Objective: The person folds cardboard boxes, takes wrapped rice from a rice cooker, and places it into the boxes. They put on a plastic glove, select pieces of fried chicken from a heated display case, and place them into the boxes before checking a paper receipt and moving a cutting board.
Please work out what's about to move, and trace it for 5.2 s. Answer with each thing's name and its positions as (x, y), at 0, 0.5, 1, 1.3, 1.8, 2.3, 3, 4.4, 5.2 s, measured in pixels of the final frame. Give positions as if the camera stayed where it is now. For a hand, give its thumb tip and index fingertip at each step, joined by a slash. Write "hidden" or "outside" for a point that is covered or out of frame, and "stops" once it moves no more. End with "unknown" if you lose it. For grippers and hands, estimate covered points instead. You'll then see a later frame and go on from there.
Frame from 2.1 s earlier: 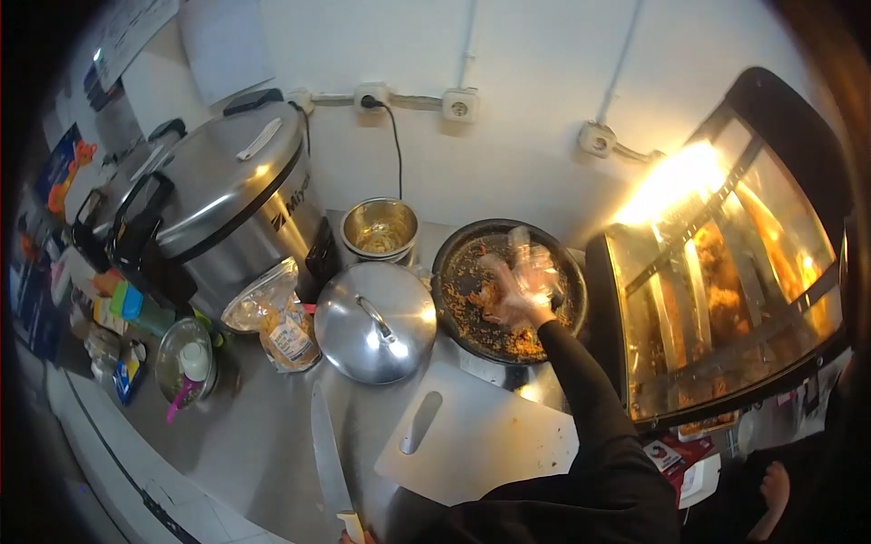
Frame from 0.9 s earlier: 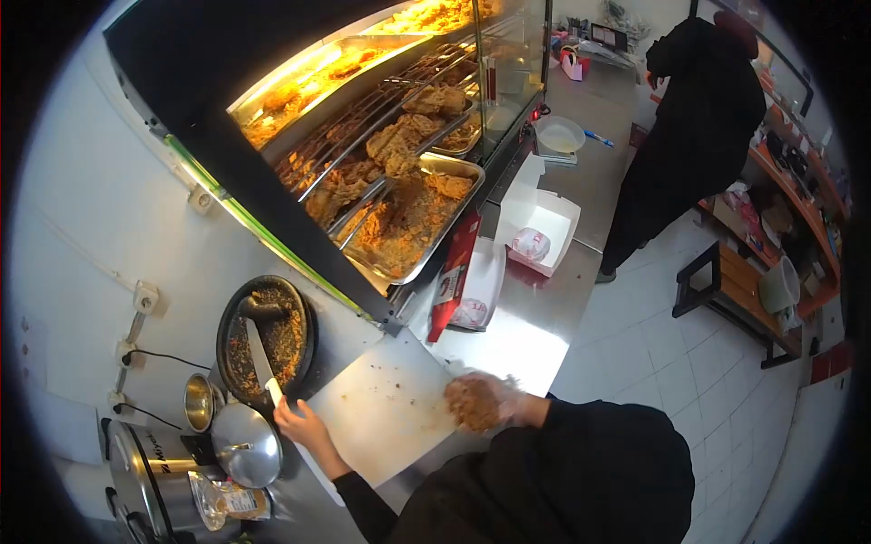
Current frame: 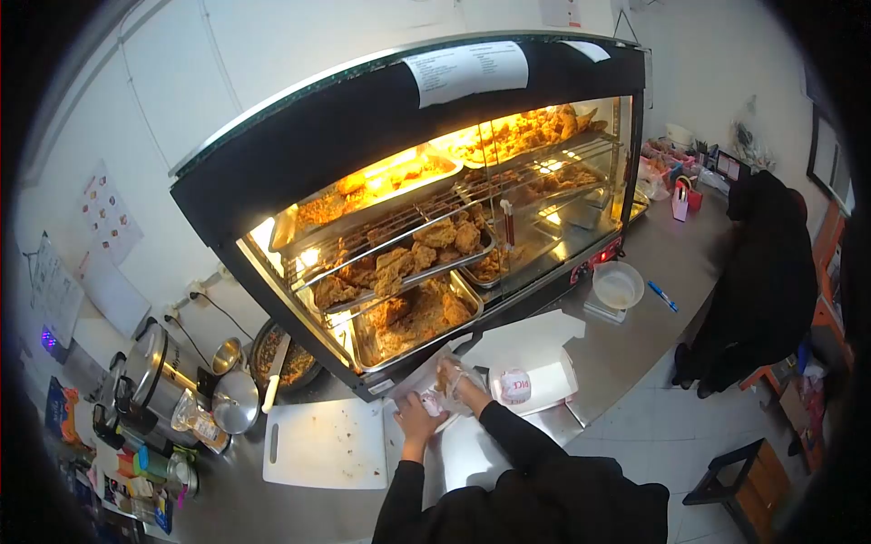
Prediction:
smashed fried chicken piece: (448, 377) (442, 397) (435, 420) (422, 431) (568, 413) (632, 340) stops
red and white cardboard box: (433, 390) (422, 395) (419, 425) (398, 428) (530, 406) (615, 335) (613, 337) (620, 333) (620, 333)
paper-wrapped rice: (430, 404) (430, 404) (430, 404) (385, 445) (514, 425) (605, 355) (603, 358) (614, 350) (613, 348)
paper receipt: (442, 75) (442, 75) (442, 75) (442, 75) (442, 75) (442, 75) (429, 81) (598, 337) (596, 335)
left hand: (445, 414)/(417, 398) (426, 426)/(426, 404) (380, 423)/(377, 427) (357, 432)/(359, 437) (483, 411)/(481, 414) (592, 343)/(584, 353) (490, 47)/(445, 38) (610, 345)/(602, 340) (602, 364)/(601, 358)
right hand: (440, 359)/(440, 369) (433, 388)/(440, 377) (471, 438)/(474, 423) (581, 394)/(597, 390) (601, 369)/(603, 363) (670, 349)/(669, 345) (669, 360)/(668, 355) (632, 334)/(630, 320) (633, 328)/(634, 321)

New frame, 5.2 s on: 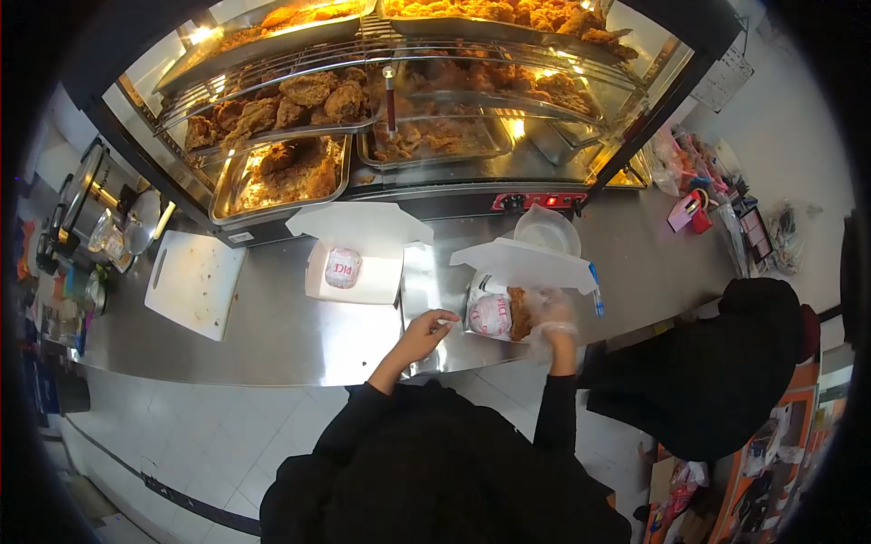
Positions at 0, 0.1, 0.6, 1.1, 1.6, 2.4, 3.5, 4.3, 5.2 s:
sliding glass door with handle: (504, 88) (504, 88) (504, 88) (504, 88) (507, 96) (484, 102) (261, 95) (260, 111) (260, 111)
sliding glass door with handle: (523, 88) (523, 88) (523, 88) (523, 88) (523, 88) (523, 88) (523, 88) (528, 91) (423, 90)
left hand: (452, 329)/(458, 321) (449, 329)/(455, 321) (338, 273)/(340, 261) (325, 275)/(324, 261) (238, 213)/(244, 200) (258, 225)/(255, 223) (220, 313)/(216, 312) (255, 291)/(253, 292) (235, 332)/(232, 334)
right hand: (530, 307)/(538, 298) (520, 309)/(530, 298) (524, 309)/(535, 293) (427, 210)/(425, 193) (365, 119)/(379, 111) (328, 108)/(353, 115) (202, 205)/(197, 184) (589, 126)/(600, 119) (489, 94)/(496, 93)

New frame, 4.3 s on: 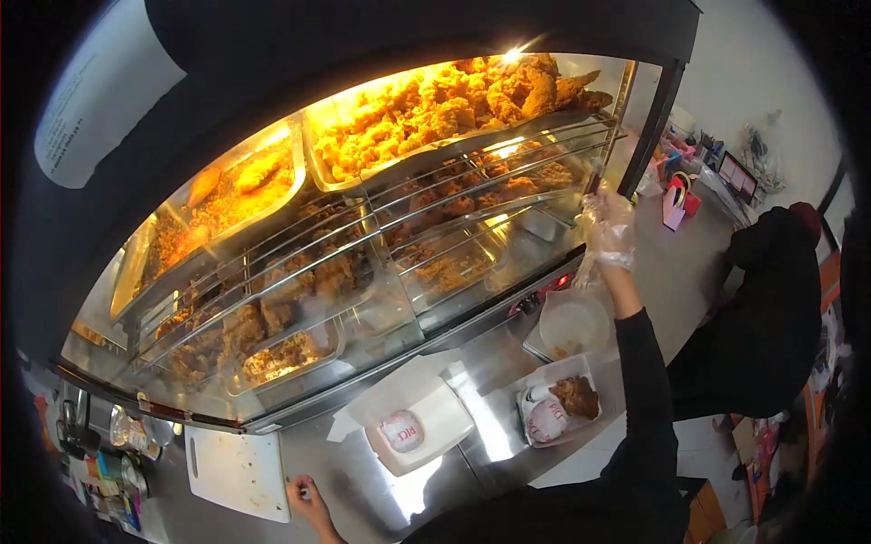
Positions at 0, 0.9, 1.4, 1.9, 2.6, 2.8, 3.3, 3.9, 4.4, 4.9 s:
fried chicken drumstick: hidden hidden (503, 196) (456, 402) (428, 427) (432, 414) stops
paper receipt: (102, 92) (102, 92) (102, 92) (102, 92) (102, 92) (102, 92) (102, 92) (109, 79) (261, 186) (417, 445)
sliding glass door with handle: (510, 190) (390, 238) stops
left hand: (310, 481)/(307, 482) (305, 518)/(302, 519) (307, 507)/(308, 510) (294, 492)/(292, 492) (301, 505)/(300, 505) (300, 495)/(296, 492) unknown
right hand: (589, 208)/(596, 193) (467, 204)/(472, 198) (506, 173)/(494, 167) (471, 394)/(465, 372) (418, 439)/(411, 419) (430, 426)/(421, 403) (427, 438)/(429, 418) (428, 436)/(427, 413) (429, 429)/(425, 410) (430, 429)/(426, 400)

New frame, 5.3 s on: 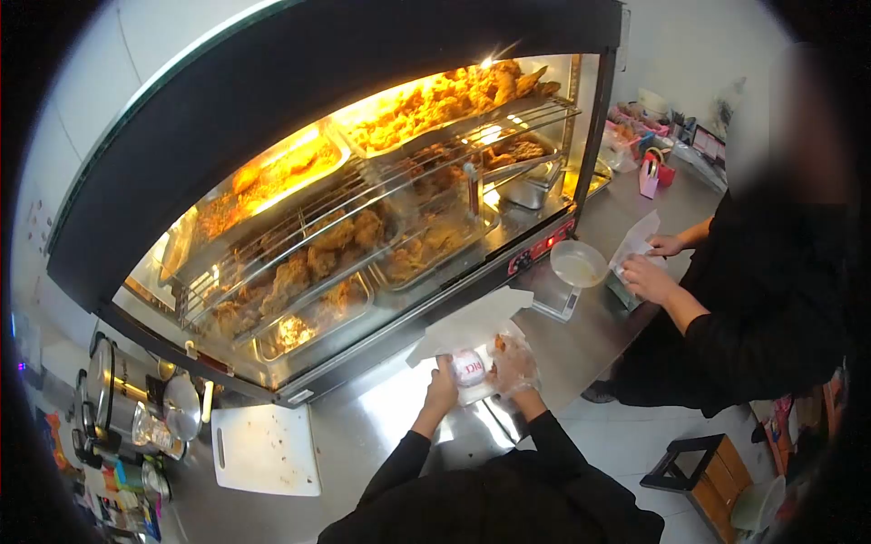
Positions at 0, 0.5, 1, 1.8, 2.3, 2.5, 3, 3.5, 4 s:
fried chicken drumstick: (502, 356) (539, 339) (547, 332) stops
red and white cardboard box: (478, 355) (516, 333) (527, 332) stops
paper-wrapped rice: (467, 367) (496, 348) (506, 347) stops
paper receipt: outside outside (440, 1) (187, 116) stops
left hand: (454, 377)/(449, 358) (523, 14)/(504, 8) (427, 5)/outside (196, 137)/(143, 91) (434, 426)/(402, 381) (448, 440)/(433, 415) (392, 438)/(365, 430) (331, 439)/(306, 443) (298, 445)/(279, 451)
right hand: (493, 370)/(500, 342) (518, 349)/(542, 318) (530, 343)/(546, 315) (539, 349)/(542, 331) (517, 344)/(499, 316) (471, 364)/(462, 339) (372, 434)/(375, 390) (308, 460)/(295, 428) (273, 476)/(257, 457)

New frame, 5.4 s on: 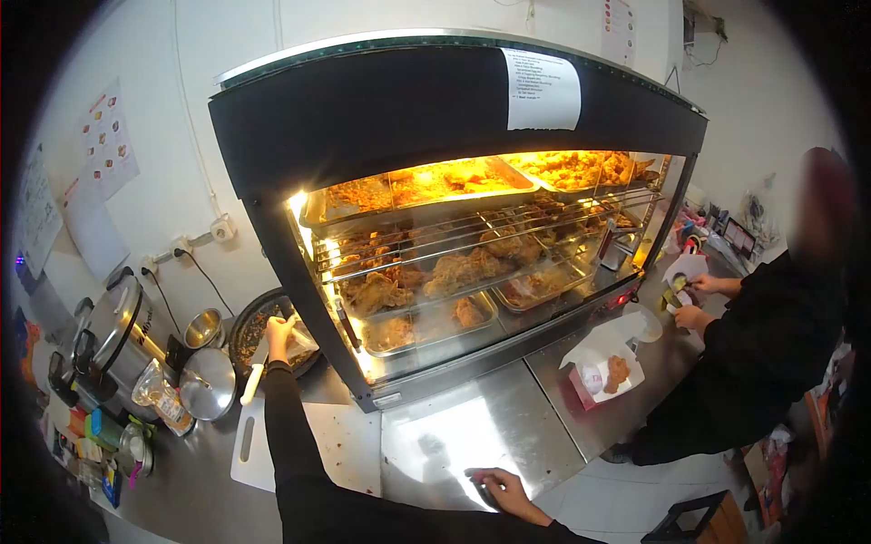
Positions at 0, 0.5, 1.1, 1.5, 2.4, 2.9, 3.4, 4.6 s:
white-handled kitchen knife: (257, 369) (257, 369) (257, 369) (257, 369) (249, 362) (248, 356) (170, 462) (244, 371)
white cutting board: (310, 447) (310, 447) (310, 447) (301, 457) (260, 503) (243, 511) (191, 446) (151, 481)
left hand: (291, 321)/(283, 322) (328, 457)/(319, 452) (368, 534)/(356, 531) (273, 489)/(265, 485) (228, 530)/(233, 531) outside (180, 484)/(188, 479) (153, 516)/(159, 505)
right hand: (484, 480)/(477, 474) (460, 503)/(476, 453) (441, 516)/(437, 486) (419, 496)/(415, 477) (255, 382)/(257, 389) (258, 378)/(266, 383) (225, 469)/(207, 446) (276, 389)/(274, 375)

